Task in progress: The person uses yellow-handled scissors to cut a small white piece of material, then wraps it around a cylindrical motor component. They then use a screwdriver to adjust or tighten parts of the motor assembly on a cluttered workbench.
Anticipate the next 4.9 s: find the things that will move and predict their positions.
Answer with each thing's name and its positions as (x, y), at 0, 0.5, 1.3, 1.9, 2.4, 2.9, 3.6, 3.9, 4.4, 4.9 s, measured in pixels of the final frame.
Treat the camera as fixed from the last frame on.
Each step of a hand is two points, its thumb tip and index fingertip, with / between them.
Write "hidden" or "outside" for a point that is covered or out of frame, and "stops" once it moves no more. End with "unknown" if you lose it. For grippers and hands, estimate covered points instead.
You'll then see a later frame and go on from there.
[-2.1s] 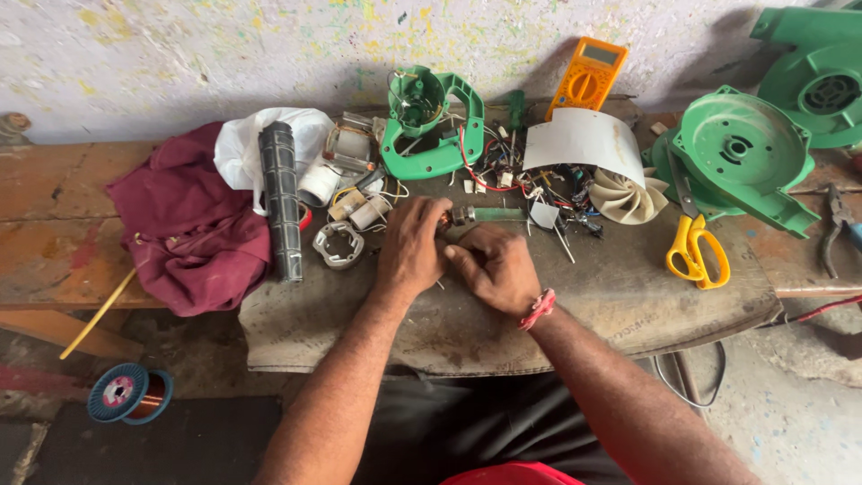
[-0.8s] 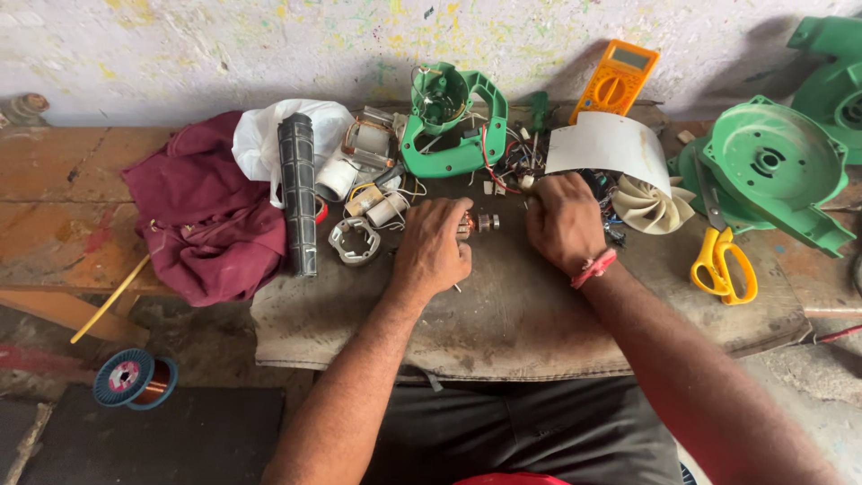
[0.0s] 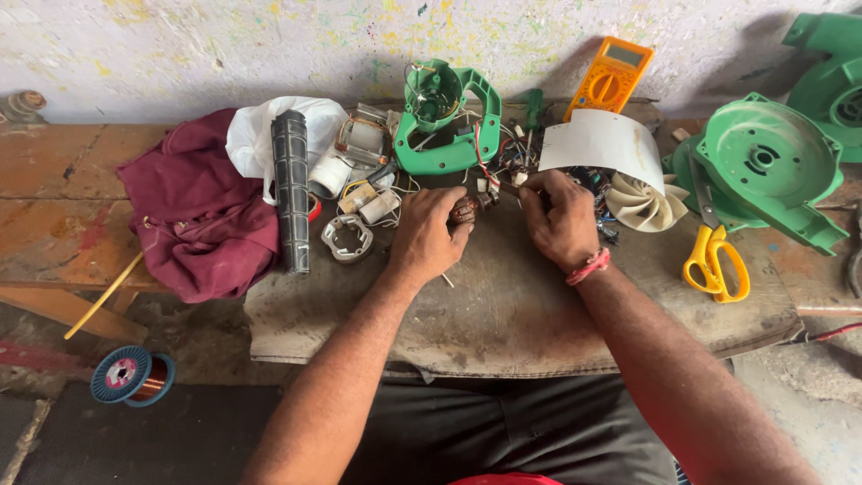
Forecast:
copper-wound motor armature: (462, 210) (462, 213) (471, 212) (471, 215) (467, 218) (467, 221) (490, 213) (512, 179) (513, 137) (501, 137)
dark sandpaper strip with green backing: (513, 191) (512, 191) (507, 193) (497, 204) (499, 207) (499, 215) hidden hidden hidden hidden
left hand: (468, 228)/(465, 191) (468, 229)/(459, 178) (475, 234)/(470, 187) (474, 234)/(472, 196) (476, 234)/(466, 200) (477, 235)/(465, 204) (492, 232)/(503, 180) (529, 190)/(513, 149) (512, 143)/(519, 122) (498, 142)/(508, 130)
right hand: (525, 194)/(530, 191) (525, 195)/(533, 198) (514, 200)/(515, 191) (503, 227)/(501, 207) (500, 234)/(498, 194) (498, 236)/(494, 197) (502, 225)/(504, 194) (517, 197)/(536, 189) (504, 152)/(512, 144) (488, 179)/(488, 170)

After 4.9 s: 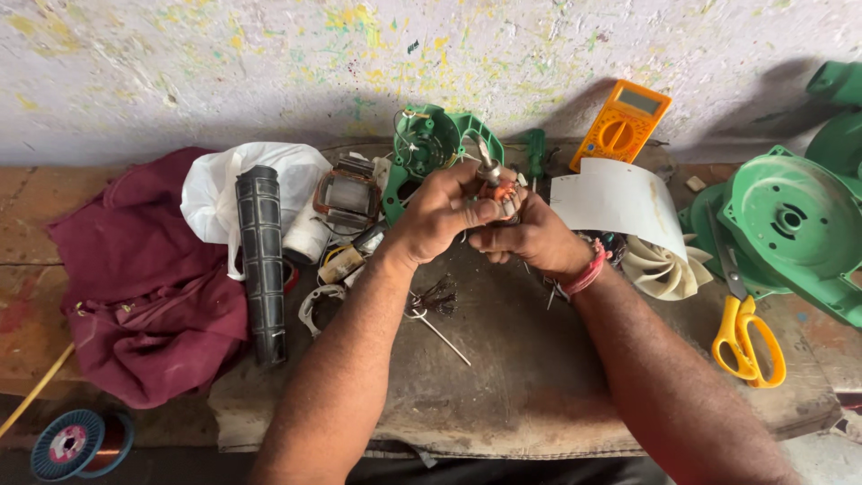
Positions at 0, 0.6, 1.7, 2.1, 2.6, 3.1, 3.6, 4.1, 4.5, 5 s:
left hand: (499, 210)/(509, 188) (498, 197)/(491, 164) (508, 207)/(495, 173) (491, 204)/(505, 172) (493, 207)/(501, 170) (493, 208)/(502, 172) (496, 209)/(504, 168) (505, 204)/(490, 151) (517, 206)/(489, 171) (512, 205)/(491, 173)
right hand: (483, 237)/(482, 225) (474, 214)/(476, 214) (474, 220)/(473, 203) (476, 232)/(475, 217) (473, 227)/(476, 218) (474, 226)/(475, 215) (483, 226)/(481, 214) (484, 206)/(485, 201) (484, 205)/(490, 199) (481, 209)/(483, 207)

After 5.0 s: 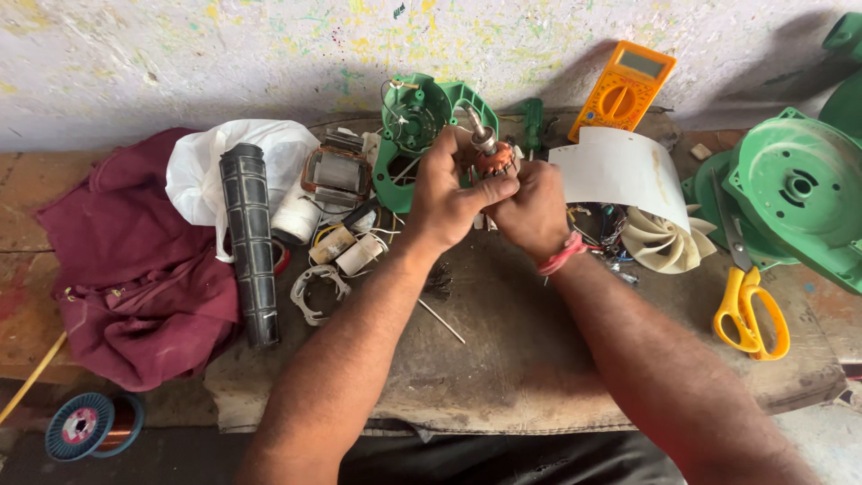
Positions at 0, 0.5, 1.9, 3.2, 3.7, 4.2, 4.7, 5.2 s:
copper-wound motor armature: (496, 160) (495, 164) (477, 138) (477, 147) (471, 147) (478, 140) (468, 137) (469, 135)
dark sandpaper strip with green backing: hidden hidden (514, 180) (498, 181) (499, 167) (504, 159) (502, 171) (505, 172)
left hand: (516, 182)/(493, 149) (515, 183)/(503, 147) (471, 158)/(471, 112) (487, 165)/(466, 127) (482, 164)/(461, 125) (485, 161)/(461, 126) (477, 155)/(454, 120) (471, 152)/(457, 119)
right hand: (483, 188)/(486, 186) (479, 197)/(482, 191) (463, 199)/(491, 170) (458, 204)/(484, 172) (490, 185)/(474, 155) (509, 149)/(503, 139) (524, 193)/(485, 147) (520, 188)/(491, 156)

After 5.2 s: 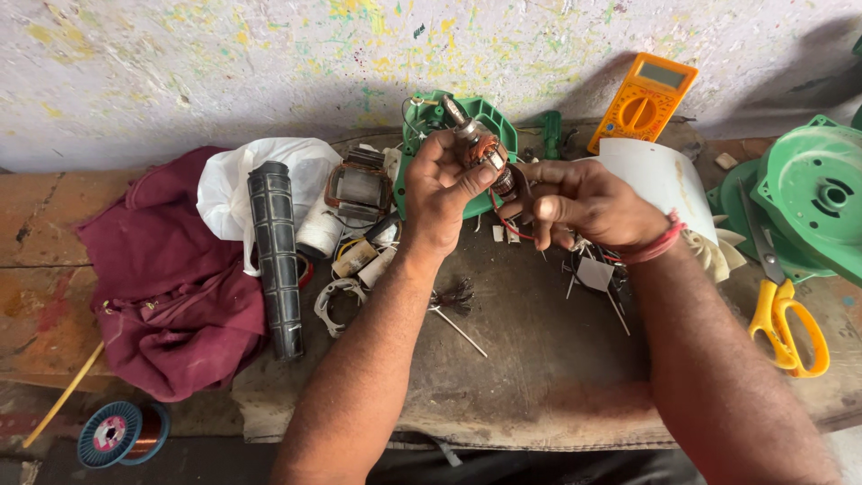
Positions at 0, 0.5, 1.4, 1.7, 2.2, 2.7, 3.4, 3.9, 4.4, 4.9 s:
copper-wound motor armature: (486, 154) (495, 164) (518, 190) (519, 185) (520, 189) (524, 191) (522, 184) (527, 183) stops
left hand: (488, 171)/(474, 138) (503, 185)/(485, 146) (511, 209)/(526, 159) (542, 212)/(515, 173) (527, 205)/(533, 171) (515, 203)/(531, 157) (531, 209)/(526, 168) (519, 204)/(528, 166) (519, 206)/(527, 154) (541, 201)/(524, 148)
right hand: (539, 205)/(509, 173) (486, 220)/(518, 177) (505, 229)/(500, 217) (509, 204)/(514, 199) (499, 226)/(494, 207) (509, 225)/(505, 217) (506, 222)/(504, 208) (507, 226)/(503, 214) (511, 223)/(505, 217) (507, 208)/(505, 204)

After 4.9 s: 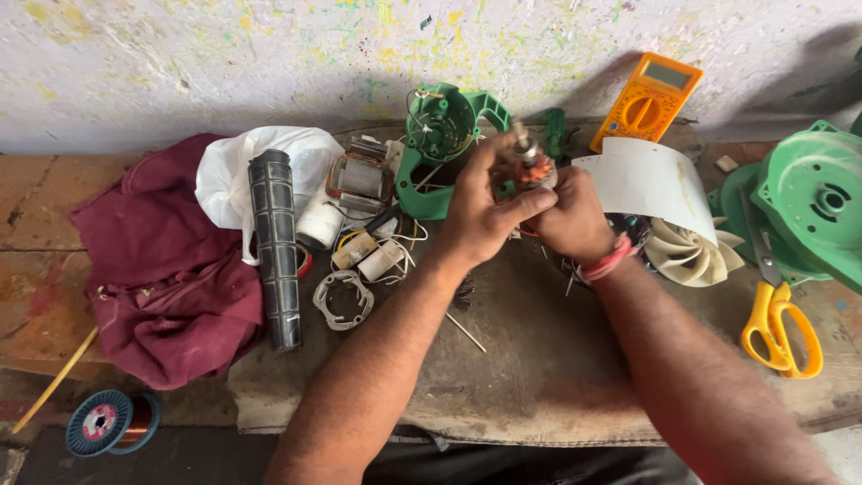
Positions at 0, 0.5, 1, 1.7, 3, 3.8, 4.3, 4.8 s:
copper-wound motor armature: (535, 171) (523, 170) (522, 176) (519, 169) (521, 172) (495, 149) (516, 163) (530, 176)
left hand: (550, 196)/(534, 142) (551, 191)/(522, 158) (548, 199)/(521, 166) (542, 195)/(517, 157) (543, 197)/(517, 165) (511, 171)/(488, 136) (538, 192)/(513, 152) (544, 212)/(534, 159)
right hand: (514, 203)/(512, 199) (516, 191)/(521, 183) (514, 201)/(517, 197) (513, 197)/(523, 194) (510, 198)/(514, 186) (493, 209)/(527, 167) (520, 185)/(534, 158) (506, 212)/(515, 190)

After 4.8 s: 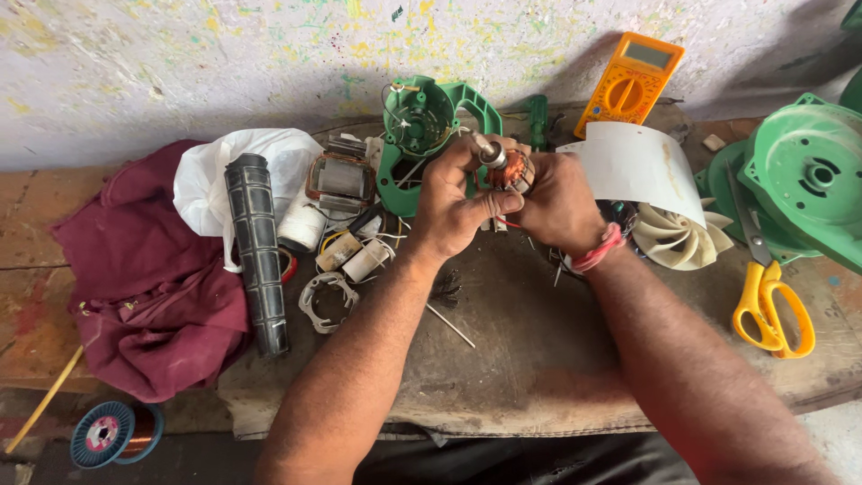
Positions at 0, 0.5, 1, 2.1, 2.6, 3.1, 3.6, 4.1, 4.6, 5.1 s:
copper-wound motor armature: (508, 168) (506, 167) (505, 181) (503, 172) (494, 165) (502, 166) (503, 172) (445, 145) (449, 145) (454, 145)
left hand: (522, 204)/(510, 151) (529, 203)/(497, 160) (512, 211)/(506, 171) (509, 200)/(484, 98) (523, 192)/(469, 102) (532, 190)/(478, 118) (524, 196)/(493, 126) (459, 143)/(442, 129) (468, 149)/(448, 129) (471, 148)/(453, 130)
right hand: (487, 206)/(496, 183) (498, 187)/(514, 181) (483, 226)/(480, 175) (491, 213)/(489, 200) (487, 193)/(493, 176) (494, 190)/(506, 182) (490, 206)/(494, 192) (494, 177)/(505, 148) (544, 136)/(524, 129) (540, 141)/(529, 128)

